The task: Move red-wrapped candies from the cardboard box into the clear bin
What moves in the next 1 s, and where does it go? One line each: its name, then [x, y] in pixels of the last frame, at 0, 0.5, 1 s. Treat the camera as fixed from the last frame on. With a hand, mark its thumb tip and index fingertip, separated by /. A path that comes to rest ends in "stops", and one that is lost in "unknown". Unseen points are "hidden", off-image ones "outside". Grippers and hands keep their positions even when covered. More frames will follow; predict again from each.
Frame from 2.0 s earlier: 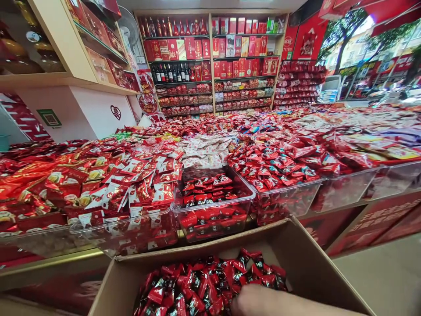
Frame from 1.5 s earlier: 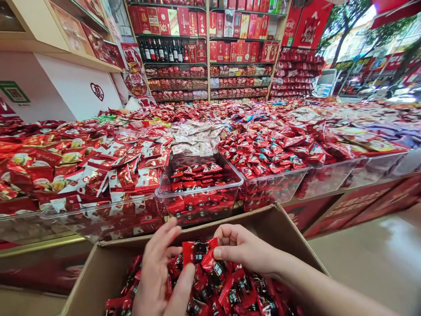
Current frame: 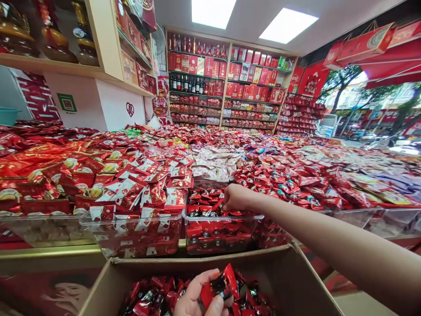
right hand: [228, 210]/[228, 207] [228, 216]/[228, 213] [224, 256]/[219, 246]

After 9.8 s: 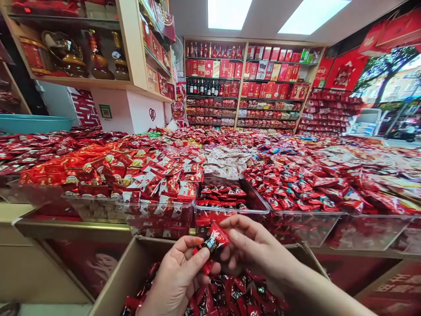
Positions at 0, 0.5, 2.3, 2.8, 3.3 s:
red and black wrapped candy: [212, 241] [212, 221] [204, 202] hidden hidden
left hand: [210, 251]/[203, 244] [202, 250]/[202, 242] unknown
right hand: [226, 239]/[220, 234] [219, 218]/[223, 217] [205, 206]/[207, 204] [201, 212]/[204, 206] [219, 224]/[221, 208]

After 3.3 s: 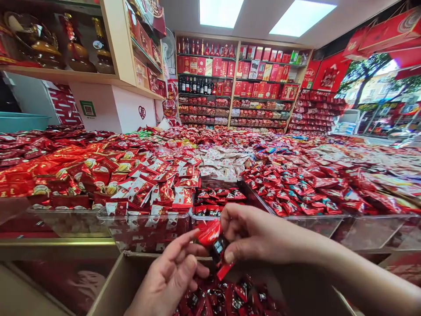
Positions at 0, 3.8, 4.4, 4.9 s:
right hand: [225, 244]/[224, 222] outside [224, 285]/[227, 293] [222, 302]/[225, 298]

